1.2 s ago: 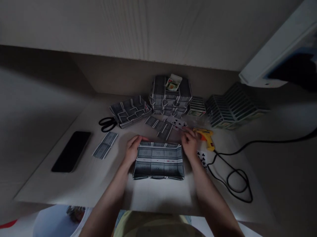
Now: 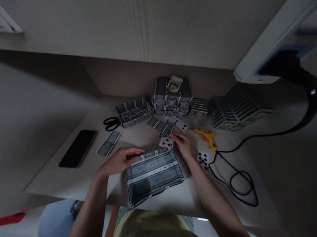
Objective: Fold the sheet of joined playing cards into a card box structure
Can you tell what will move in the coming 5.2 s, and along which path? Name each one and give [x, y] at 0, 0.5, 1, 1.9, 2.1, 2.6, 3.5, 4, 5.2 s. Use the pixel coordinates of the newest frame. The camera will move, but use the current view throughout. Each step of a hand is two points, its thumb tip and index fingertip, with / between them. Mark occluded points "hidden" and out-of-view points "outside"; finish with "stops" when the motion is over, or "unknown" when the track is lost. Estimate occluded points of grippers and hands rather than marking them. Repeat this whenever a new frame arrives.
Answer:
open box of joined playing cards: [154, 175] [153, 180] [149, 176] [149, 175] [149, 176] stops
single clubs playing card: [166, 142] [177, 147] [171, 139] [169, 137] [169, 138] [169, 141] [165, 143] stops
left hand: [140, 159]/[146, 152] [161, 156]/[167, 151] [156, 150]/[163, 144] [153, 148]/[160, 142] [154, 148]/[159, 143] [155, 149]/[159, 145] stops
right hand: [173, 136]/[172, 134] [174, 138]/[172, 135] [180, 134]/[179, 130] [171, 138]/[173, 136] [171, 139]/[173, 137] [172, 141]/[173, 140] [171, 140]/[171, 141] [169, 139]/[171, 138] [168, 139]/[170, 139]

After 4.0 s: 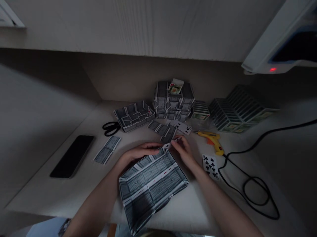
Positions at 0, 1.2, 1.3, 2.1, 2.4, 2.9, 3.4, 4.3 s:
right hand: [174, 142]/[175, 141] [172, 143]/[174, 143] [172, 143]/[174, 143] [174, 144]/[173, 143] [174, 145]/[172, 144] [173, 146]/[171, 146] [173, 145]/[172, 145] [171, 149]/[172, 148]

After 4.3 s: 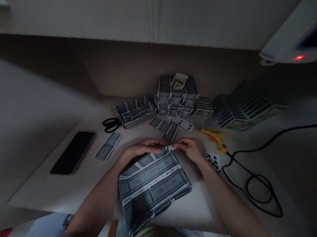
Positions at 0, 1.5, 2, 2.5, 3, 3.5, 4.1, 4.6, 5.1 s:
open box of joined playing cards: [154, 188] [154, 186] [154, 187] [159, 177] [160, 175] [163, 180] [164, 188] [168, 184] [169, 184]
single clubs playing card: [170, 148] [171, 147] [171, 148] [175, 139] [170, 136] [169, 140] [168, 145] [170, 144] [171, 142]
left hand: [160, 153]/[168, 146] [162, 152]/[169, 144] [162, 153]/[169, 144] [162, 151]/[167, 147] [162, 146]/[163, 147] [166, 147]/[167, 146] [168, 148]/[161, 150] unknown
right hand: [174, 146]/[174, 145] [173, 146]/[173, 147] [173, 147]/[172, 147] [175, 140]/[176, 139] [175, 143]/[173, 135] [172, 143]/[170, 140] [170, 147]/[170, 146] [175, 143]/[175, 142] [175, 142]/[175, 141]

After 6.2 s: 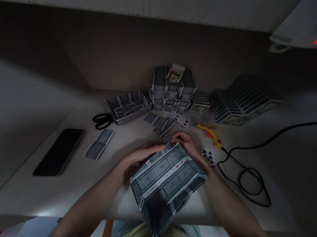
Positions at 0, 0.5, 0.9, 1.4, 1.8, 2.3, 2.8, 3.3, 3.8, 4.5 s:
open box of joined playing cards: [166, 184] [164, 185] [169, 185] [159, 168] [156, 183] [156, 184] [156, 187] [158, 188] [162, 190] [158, 187]
single clubs playing card: [169, 143] [169, 143] [167, 142] [161, 133] [162, 134] [159, 137] [159, 136] [158, 140] [157, 145] [157, 142]
right hand: [172, 140]/[174, 139] [173, 144]/[173, 142] [172, 142]/[173, 145] [178, 142]/[169, 137] [172, 150]/[163, 143] [172, 150]/[163, 144] [165, 147]/[162, 146] [169, 148]/[164, 144] [169, 151]/[165, 150] [168, 147]/[165, 150]

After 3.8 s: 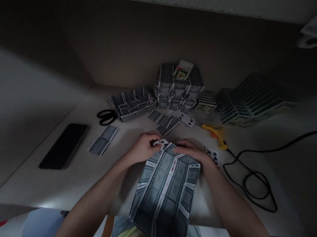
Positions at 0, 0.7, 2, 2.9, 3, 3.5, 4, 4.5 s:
left hand: [160, 145]/[163, 147] [162, 150]/[170, 138] [160, 137]/[163, 139] [157, 138]/[161, 139] [157, 138]/[160, 139] [158, 139]/[163, 142] [161, 141]/[164, 140] [161, 140]/[164, 140]
right hand: [174, 150]/[169, 149] [173, 146]/[170, 149] [173, 147]/[168, 145] [173, 148]/[167, 141] [173, 149]/[166, 141] [172, 149]/[166, 141] [173, 142]/[168, 143] [173, 145]/[168, 147]

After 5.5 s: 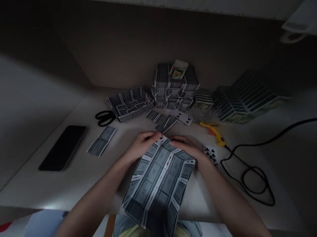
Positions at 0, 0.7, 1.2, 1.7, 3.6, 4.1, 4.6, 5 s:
open box of joined playing cards: [160, 184] [157, 183] [167, 129] [170, 134] [177, 135] stops
single clubs playing card: [161, 140] [165, 140] [195, 116] [202, 131] [210, 129] [211, 130] [208, 132] [208, 133]
left hand: [161, 136]/[164, 139] [160, 134]/[167, 145] [143, 122]/[148, 118] [151, 129]/[146, 122] [156, 137]/[153, 126] [155, 136]/[152, 126] [153, 134]/[150, 124] [153, 134]/[151, 124]
right hand: [170, 144]/[166, 143] [175, 149]/[170, 146] [191, 129]/[190, 127] [190, 130]/[190, 129] [196, 128]/[197, 125] [195, 130]/[198, 127] [194, 135]/[195, 132] [194, 130]/[198, 128]

